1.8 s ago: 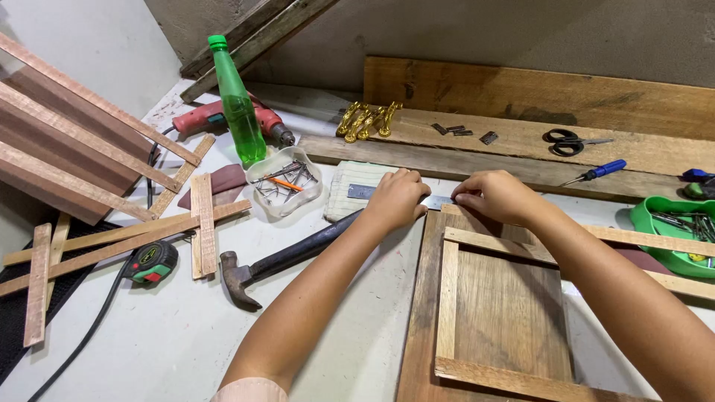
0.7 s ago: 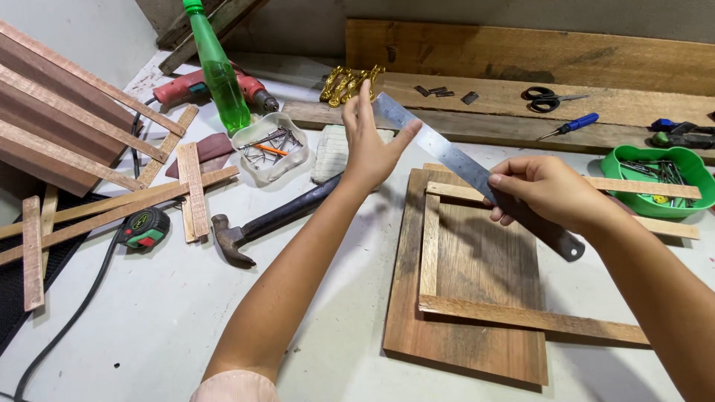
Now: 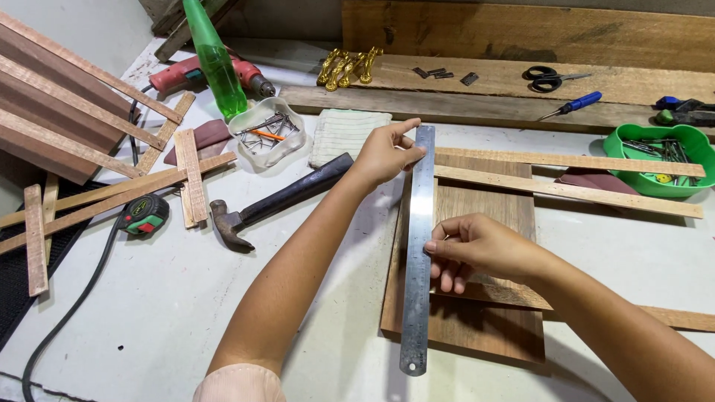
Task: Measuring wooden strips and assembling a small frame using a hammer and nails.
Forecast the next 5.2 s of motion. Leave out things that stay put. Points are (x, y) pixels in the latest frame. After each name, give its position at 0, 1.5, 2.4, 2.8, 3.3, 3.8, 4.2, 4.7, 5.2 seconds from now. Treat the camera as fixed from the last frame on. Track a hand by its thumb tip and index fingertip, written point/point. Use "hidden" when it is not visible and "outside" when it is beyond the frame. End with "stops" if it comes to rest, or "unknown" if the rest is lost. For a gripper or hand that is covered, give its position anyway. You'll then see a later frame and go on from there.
steel ruler: (419, 239) (413, 268) (415, 268) (414, 270) (414, 269) (412, 270) (412, 271) (417, 259) (417, 259)
left hand: (425, 152)/(419, 120) (422, 185)/(424, 151) (421, 183)/(425, 153) (423, 184)/(427, 159) (425, 182)/(429, 159) (424, 184)/(427, 158) (412, 184)/(411, 157) (263, 136)/(271, 120) (263, 130)/(264, 123)
right hand: (429, 244)/(429, 260) (449, 210)/(448, 208) (429, 289)/(430, 266) (428, 292)/(428, 268) (420, 295)/(412, 249) (424, 289)/(412, 254) (415, 275)/(403, 243) (300, 132)/(301, 126) (281, 140)/(273, 134)

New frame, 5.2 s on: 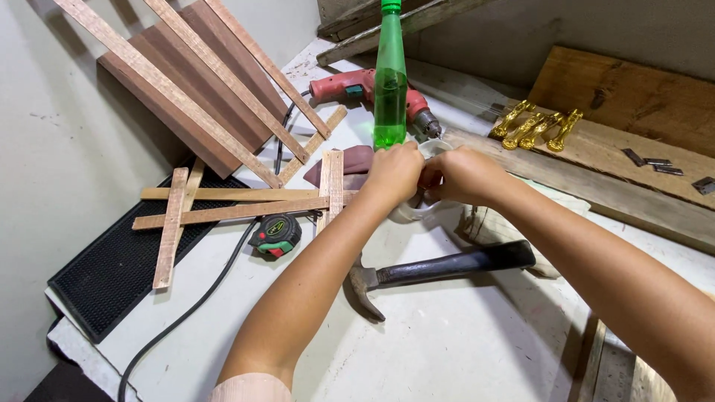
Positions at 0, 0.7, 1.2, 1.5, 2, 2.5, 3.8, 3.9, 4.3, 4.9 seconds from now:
orange pencil: (465, 209) (501, 213) (667, 384) (690, 389) (666, 371) (678, 375) outside outside (710, 371) (712, 361)
left hand: (408, 173)/(412, 165) (493, 213)/(492, 204) (656, 401)/(666, 339) (614, 397)/(592, 320) (615, 399)/(592, 332) outside/(594, 325) (631, 396)/(607, 376) (637, 401)/(616, 379) outside/(614, 385) outside/(613, 388)
right hand: (433, 198)/(424, 187) (513, 225)/(503, 210) outside/(662, 392) outside (625, 389)/(639, 387) (638, 384)/(646, 374) (670, 380)/(664, 374) (671, 378)/(663, 372) (667, 376)/(660, 366) (669, 367)/(665, 348)

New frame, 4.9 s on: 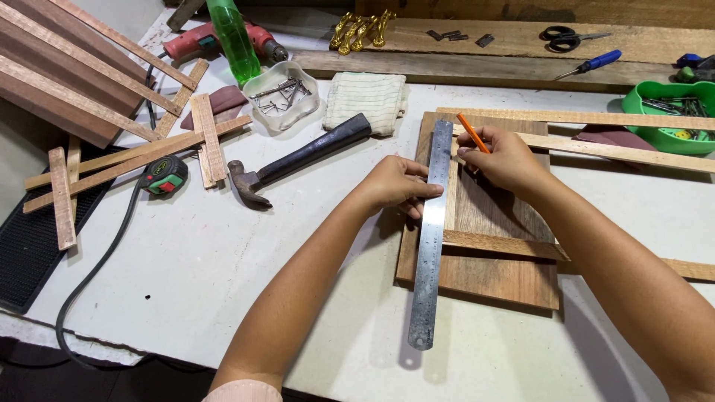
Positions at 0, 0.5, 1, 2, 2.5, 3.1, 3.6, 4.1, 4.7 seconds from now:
steel ruler: (432, 227) (432, 226) (433, 225) (433, 224) (434, 225) (435, 198) (481, 162) (528, 173) (567, 129)
orange pencil: (474, 135) (517, 143) (501, 154) (495, 157) (497, 158) (510, 160) (498, 160) (535, 176) (563, 135)
U-shaped wooden strip frame: (452, 184) (452, 184) (452, 184) (452, 184) (452, 184) (452, 184) (452, 184) (447, 182) (429, 177)
left hand: (438, 190)/(435, 183) (437, 190)/(429, 179) (437, 185)/(431, 179) (436, 185)/(431, 179) (437, 187)/(430, 177) (432, 160)/(426, 154) (453, 158)/(446, 141) (453, 186)/(438, 167) (460, 131)/(447, 112)
right hand: (459, 153)/(460, 145) (511, 128)/(482, 162) (465, 164)/(467, 163) (461, 167)/(463, 170) (461, 169)/(465, 170) (473, 154)/(467, 159) (472, 179)/(474, 138) (505, 182)/(516, 163) (542, 138)/(548, 117)

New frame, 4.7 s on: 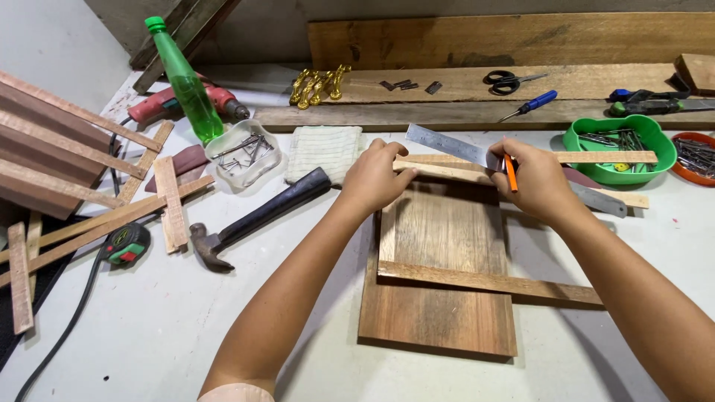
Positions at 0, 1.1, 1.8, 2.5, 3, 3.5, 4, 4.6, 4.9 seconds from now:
steel ruler: (512, 168) (551, 176) (496, 198) (444, 194) (460, 194) (500, 212) (516, 246) (522, 236) (514, 262)
orange pencil: (511, 172) (544, 177) (500, 198) (462, 198) (464, 192) (494, 212) (503, 248) (519, 236) (498, 267)
U-shaped wooden strip frame: (389, 218) (386, 218) (378, 224) (378, 224) (378, 224) (378, 224) (390, 196) (401, 181) (399, 181)
long thin wooden strip: (536, 157) (534, 174) (499, 225) (415, 264) (464, 229) (519, 222) (539, 248) (545, 236) (538, 275)
left hand: (415, 173)/(402, 154) (400, 162)/(406, 148) (395, 151)/(404, 142) (398, 180)/(378, 131) (412, 184)/(341, 128) (389, 205)/(348, 151) (411, 267)/(428, 234) (447, 265)/(441, 216) (420, 292)/(420, 247)
right hand: (492, 175)/(495, 155) (523, 188)/(523, 165) (461, 218)/(482, 204) (422, 202)/(434, 201) (429, 191)/(433, 178) (467, 225)/(460, 192) (479, 277)/(473, 243) (482, 259)/(490, 223) (468, 281)/(472, 247)

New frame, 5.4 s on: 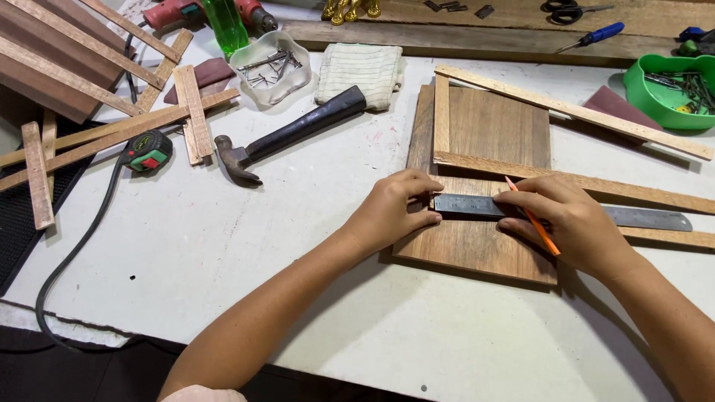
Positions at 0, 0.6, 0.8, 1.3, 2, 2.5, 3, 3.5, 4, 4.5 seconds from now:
orange pencil: (534, 220) (532, 219) (531, 220) (550, 223) (577, 214) (572, 208) (575, 202) (555, 233) (549, 238) (548, 253)
long thin wooden strip: (581, 226) (578, 228) (579, 229) (587, 225) (595, 221) stops
left hand: (440, 218)/(443, 189) (429, 215)/(430, 201) (431, 211)/(438, 182) (452, 222)/(439, 215) (459, 219)/(475, 201) (458, 219)/(482, 197) (466, 222)/(481, 203) (470, 223)/(490, 203) (476, 218)/(487, 203) (473, 216)/(473, 217)
right hand: (503, 226)/(502, 198) (490, 232)/(488, 213) (491, 232)/(486, 212) (510, 233)/(506, 202) (535, 208)/(525, 196) (536, 203)/(530, 197) (533, 214)/(532, 204) (521, 229)/(521, 205) (522, 232)/(526, 207) (527, 231)/(527, 218)

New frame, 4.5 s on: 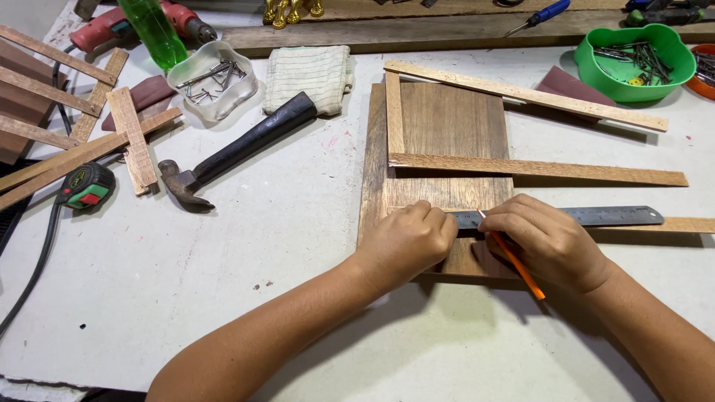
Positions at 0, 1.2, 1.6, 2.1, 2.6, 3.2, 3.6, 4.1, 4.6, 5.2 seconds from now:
steel ruler: (525, 219) (525, 220) (529, 225) (548, 223) (535, 212) (485, 200) (486, 200) (472, 186) (466, 170) (488, 188)
orange pencil: (512, 257) (548, 195) (539, 227) (563, 220) (581, 191) (546, 172) (547, 167) (528, 151) (518, 132) (549, 155)
U-shaped wooden strip frame: (394, 114) (394, 114) (394, 114) (394, 114) (394, 114) (394, 114) (397, 115) (395, 111) (400, 84) (400, 79)
long thin wooden strip: (555, 223) (558, 225) (561, 233) (559, 240) (559, 240) (563, 236) (558, 236) (558, 236) (558, 236) (568, 233)
left hand: (436, 223)/(435, 224) (431, 230)/(447, 210) (444, 242)/(452, 210) (442, 227)/(449, 195) (460, 175)/(389, 102) (462, 243)/(466, 221) (447, 204)/(448, 192) (435, 167)/(438, 150) (429, 146)/(435, 128) (461, 231)/(463, 211)
right hand: (489, 235)/(487, 222) (502, 198)/(497, 193) (500, 239)/(502, 212) (524, 224)/(521, 205) (526, 200)/(535, 186) (497, 169)/(510, 157) (497, 168)/(510, 153) (482, 154)/(496, 140) (477, 138)/(489, 125) (501, 157)/(515, 143)

